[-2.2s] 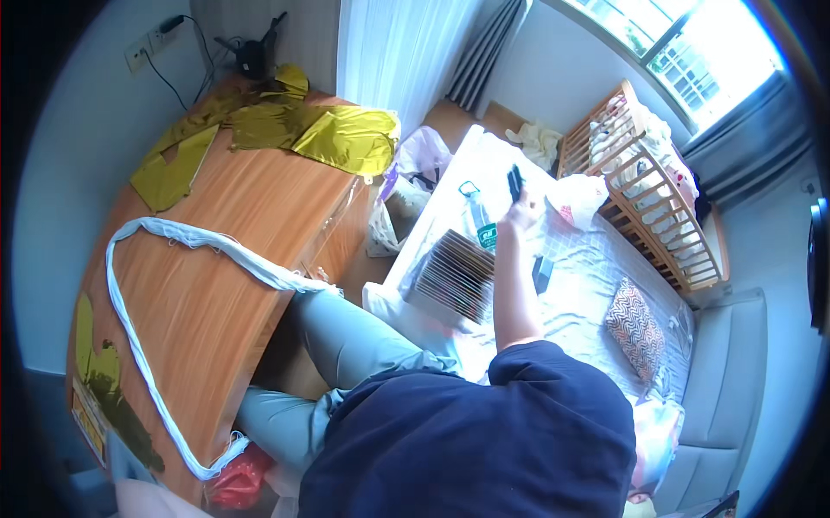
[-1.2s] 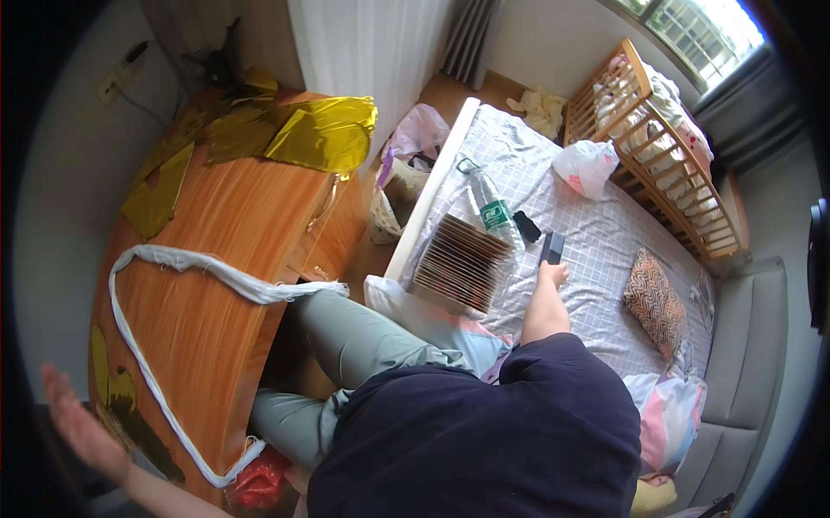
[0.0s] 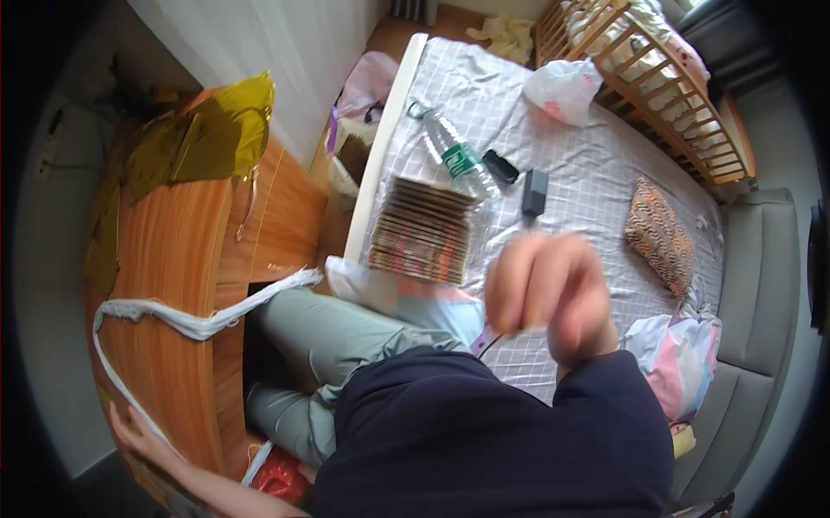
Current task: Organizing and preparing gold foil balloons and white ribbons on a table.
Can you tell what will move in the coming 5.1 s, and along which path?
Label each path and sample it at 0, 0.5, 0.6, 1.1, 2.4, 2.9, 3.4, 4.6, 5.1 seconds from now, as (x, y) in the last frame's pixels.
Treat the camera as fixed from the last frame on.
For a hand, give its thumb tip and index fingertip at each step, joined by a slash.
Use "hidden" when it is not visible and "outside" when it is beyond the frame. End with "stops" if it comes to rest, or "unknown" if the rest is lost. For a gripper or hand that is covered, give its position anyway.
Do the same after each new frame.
bundle of white ribbons: (106, 308) (106, 308) (106, 308) (106, 308) (106, 308) (106, 308) (106, 308) (121, 364) (276, 381)
left hand: (126, 412)/(112, 405) (142, 443)/(127, 436) (143, 439)/(128, 432) (137, 413)/(122, 406) (158, 446)/(141, 440) outside outside (232, 502)/(229, 495) (305, 502)/(305, 500)
right hand: (570, 331)/(531, 311) outside outside (563, 400)/(559, 361) unknown

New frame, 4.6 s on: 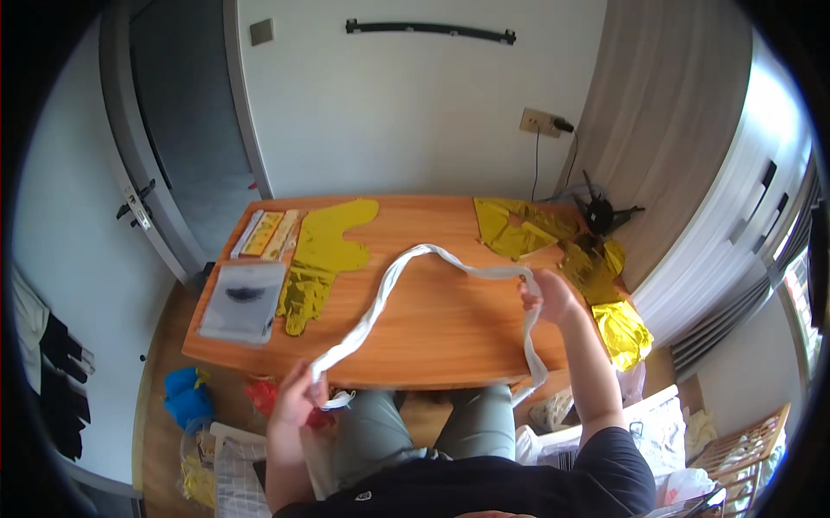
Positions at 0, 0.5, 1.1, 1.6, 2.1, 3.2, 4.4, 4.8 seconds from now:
bundle of white ribbons: (423, 249) (429, 410) (432, 435) (422, 429) (441, 428) stops
gold foil letter A balloon: (519, 227) (519, 227) (519, 227) (519, 227) (519, 227) (514, 220) (514, 219) (527, 202)
left hand: (304, 368)/(314, 367) (264, 423)/(262, 420) (362, 427)/(356, 415) (346, 430)/(342, 420) (385, 339)/(390, 333) (495, 257)/(484, 234) (494, 259)/(486, 238) (493, 259)/(486, 241)
right hand: (535, 272)/(522, 278) (546, 419)/(548, 406) (521, 419)/(516, 407) (512, 412)/(514, 413) (510, 291)/(501, 284) (496, 229)/(499, 234) (522, 207)/(524, 205) (551, 159)/(554, 160)

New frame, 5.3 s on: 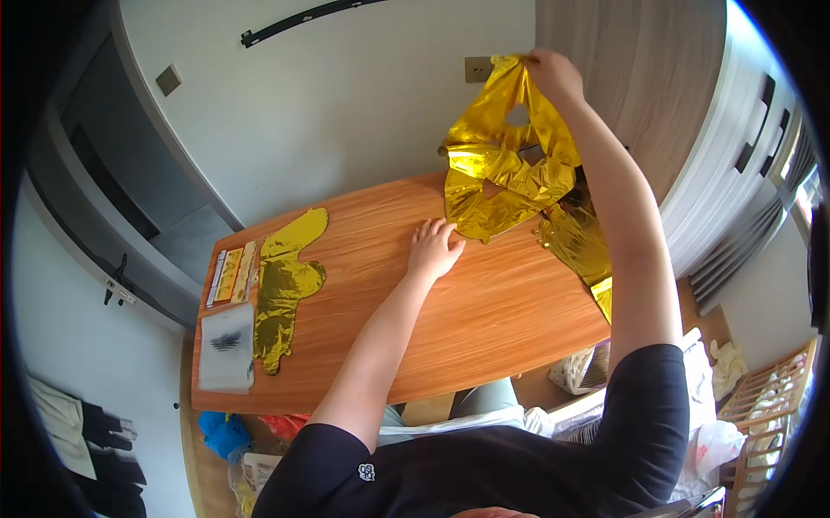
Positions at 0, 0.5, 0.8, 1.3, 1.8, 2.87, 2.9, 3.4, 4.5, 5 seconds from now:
gold foil letter A balloon: (510, 136) (563, 40) (560, 114) (493, 447) (430, 335) (345, 324) (345, 324) (345, 324) (345, 324) (385, 301)
gold foil letter F balloon: (284, 281) (284, 281) (284, 281) (284, 281) (284, 281) (284, 281) (284, 281) (284, 286) (375, 298) (471, 187)
left hand: (462, 242)/(451, 223) (463, 242)/(452, 223) (464, 240)/(445, 211) (412, 394)/(409, 386) (362, 357)/(354, 357) (281, 362)/(258, 356) (283, 363)/(259, 356) (284, 364)/(265, 358) (294, 364)/(270, 349) (344, 374)/(334, 357)
right hand: (527, 60)/(531, 57) outside (594, 132)/(582, 113) (556, 456)/(543, 456) (444, 250)/(448, 207) (347, 336)/(339, 314) (334, 340)/(328, 322) (283, 354)/(290, 345) (378, 297)/(367, 297) (523, 170)/(506, 165)

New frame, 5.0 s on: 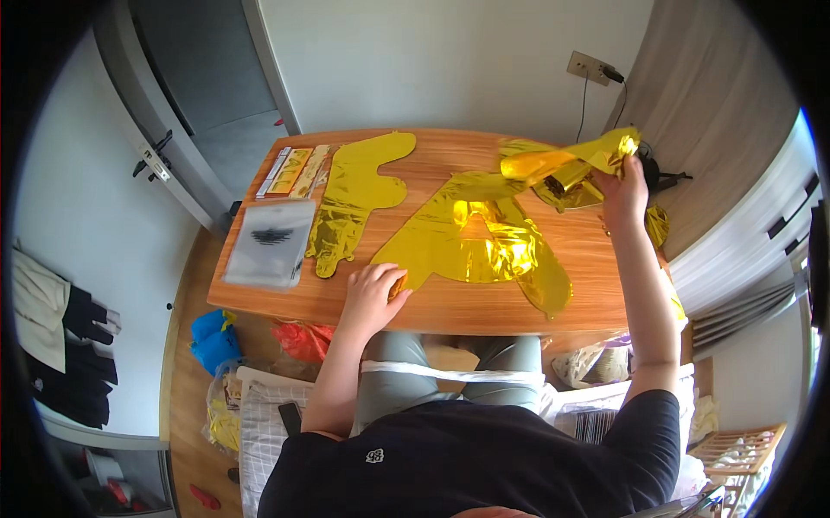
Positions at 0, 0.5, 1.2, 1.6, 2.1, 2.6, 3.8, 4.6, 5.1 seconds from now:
gold foil letter A balloon: (472, 231) (456, 231) (423, 224) stops
gold foil letter F balloon: (571, 158) (515, 232) (478, 253) (470, 240) (469, 234) stops
left hand: (407, 292)/(403, 272) (402, 292)/(397, 271) (403, 292)/(397, 274) (398, 285)/(390, 266) (392, 288)/(385, 270) (389, 283)/(384, 270) (653, 330)/(659, 323) (660, 318)/(656, 315) (661, 329)/(661, 321)
right hand: (627, 159)/(614, 151) (484, 291)/(482, 293) (481, 287)/(480, 257) (471, 265)/(474, 228) (466, 257)/(469, 219) (467, 256)/(472, 217) (672, 338)/(674, 336) (673, 337)/(678, 335) (666, 336)/(672, 334)

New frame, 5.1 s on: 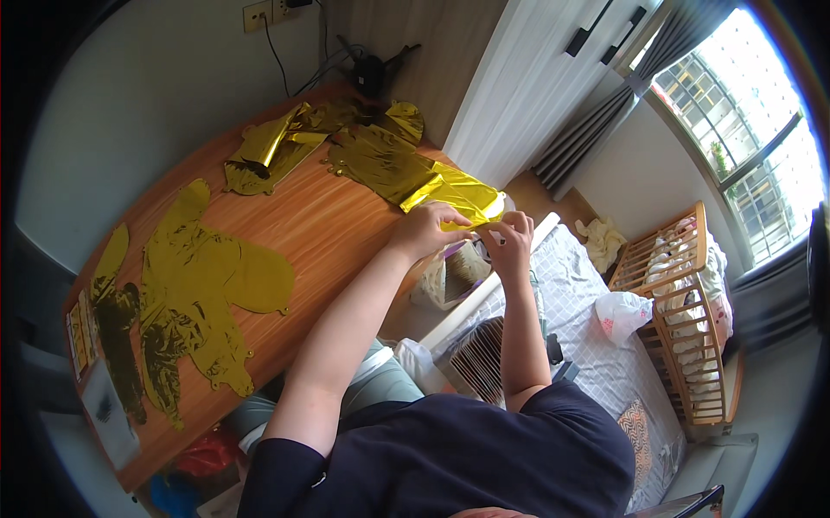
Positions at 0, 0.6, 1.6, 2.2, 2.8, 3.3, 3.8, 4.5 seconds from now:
gold foil letter T balloon: (456, 197) (454, 197) (399, 273) (327, 293) (211, 277) (214, 279) (208, 277) (219, 311)
left hand: (468, 231)/(464, 222) (463, 221)/(453, 218) (358, 242)/(384, 236) (278, 344)/(301, 317) (172, 259)/(135, 237) (185, 271)/(163, 255) (178, 261)/(159, 248) (301, 455)/(279, 430)
right hand: (482, 232)/(488, 226) (475, 237)/(482, 229) (492, 389)/(478, 366) (359, 238)/(337, 238) (191, 204)/(206, 179) (237, 264)/(233, 253) (238, 265)/(232, 253) (322, 429)/(301, 412)

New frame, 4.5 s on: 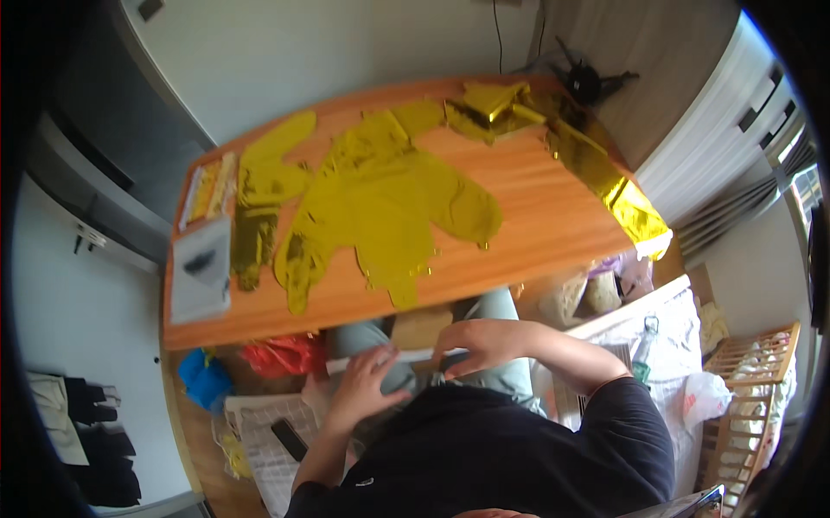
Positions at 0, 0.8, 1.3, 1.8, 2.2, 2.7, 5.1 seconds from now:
bundle of white ribbons: (418, 355) (421, 363) (421, 358) (413, 367) (411, 366) (413, 365) (402, 363)
single white ribbon strand: hidden hidden hidden hidden (413, 362) (409, 360) (378, 344)
left hand: (403, 393)/(398, 360) (399, 388)/(401, 383) (406, 360)/(408, 346) (412, 372)/(410, 359) (411, 369)/(408, 358) (409, 368)/(406, 358) (241, 366)/(242, 380)
right hand: (455, 373)/(440, 350) (465, 360)/(462, 346) (456, 359)/(452, 348) (424, 364)/(422, 358) stops

